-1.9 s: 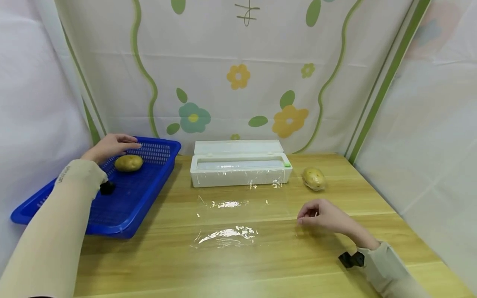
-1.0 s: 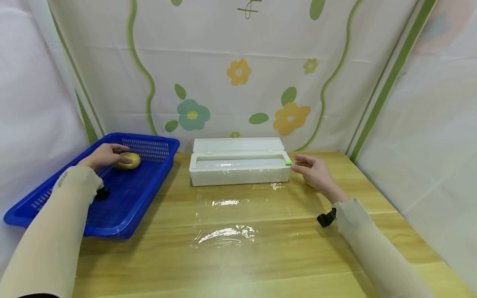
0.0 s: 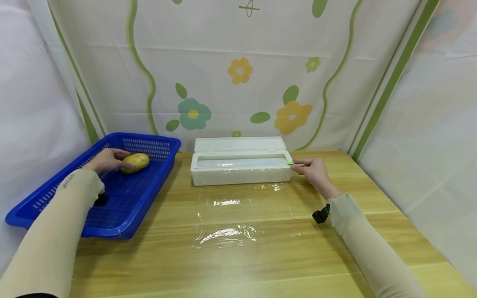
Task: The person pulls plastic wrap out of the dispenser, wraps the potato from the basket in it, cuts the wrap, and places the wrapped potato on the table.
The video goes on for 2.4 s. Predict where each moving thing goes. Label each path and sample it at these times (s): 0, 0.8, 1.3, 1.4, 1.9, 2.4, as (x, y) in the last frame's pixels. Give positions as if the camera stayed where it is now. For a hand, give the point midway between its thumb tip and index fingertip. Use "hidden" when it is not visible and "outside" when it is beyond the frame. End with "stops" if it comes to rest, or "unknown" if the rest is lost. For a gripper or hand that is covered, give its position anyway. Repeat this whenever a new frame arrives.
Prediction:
yellow potato: (136, 162) (139, 163) (141, 164) (140, 162) (135, 147) hidden
left hand: (128, 161) (134, 164) (135, 167) (134, 165) (129, 148) unknown

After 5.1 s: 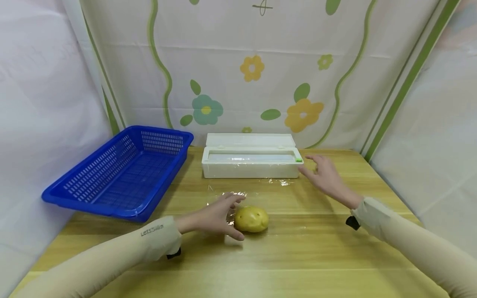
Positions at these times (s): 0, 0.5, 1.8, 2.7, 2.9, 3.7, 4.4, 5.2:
yellow potato: (251, 219) (251, 219) (250, 217) (250, 212) (250, 212) (250, 208) stops
clear plastic wrap sheet: (255, 204) (255, 204) (251, 202) (250, 199) (250, 199) (250, 190) stops
left hand: (245, 219) (233, 226) (230, 224) (233, 233) (235, 234) (238, 217) (245, 207) (246, 202)
right hand: (302, 163) (271, 221) (258, 226) (258, 216) (257, 216) (250, 213) (250, 207) (253, 205)

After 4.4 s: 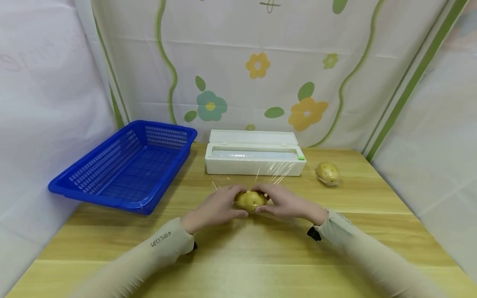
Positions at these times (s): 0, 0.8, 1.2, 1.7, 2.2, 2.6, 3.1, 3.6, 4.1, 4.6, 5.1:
yellow potato: (251, 201) (252, 202) (250, 200) (247, 198) (246, 195) (244, 193) (245, 190) (247, 185) (248, 182) (248, 180) (247, 177)
clear plastic wrap sheet: (252, 186) (253, 187) (252, 186) (250, 187) (249, 187) (247, 189) (246, 186) (248, 182) (249, 180) (249, 177) (247, 175)
left hand: (247, 204) (249, 198) (245, 195) (240, 192) (238, 190) (235, 190) (235, 182) (245, 189) (245, 185) (243, 181) (243, 179)
right hand: (253, 204) (256, 202) (253, 206) (253, 204) (254, 198) (250, 194) (250, 189) (250, 188) (251, 183) stops

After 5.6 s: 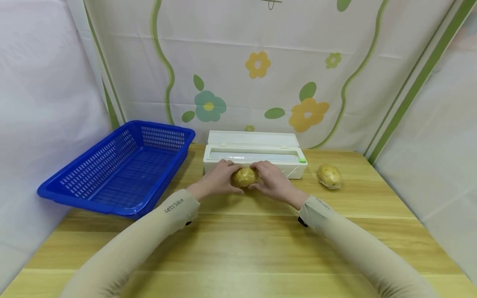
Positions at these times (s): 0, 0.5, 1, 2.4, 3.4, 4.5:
right hand: (250, 179) (249, 177) (249, 175) (251, 179) (251, 184) (259, 176)

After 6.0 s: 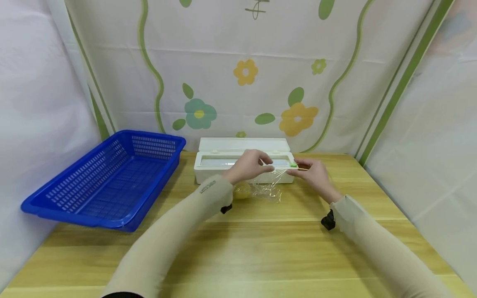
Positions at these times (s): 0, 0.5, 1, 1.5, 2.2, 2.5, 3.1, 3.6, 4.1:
left hand: (273, 167) (292, 163) (296, 166) (295, 167) (280, 167) (270, 168) (224, 166) (209, 166) unknown

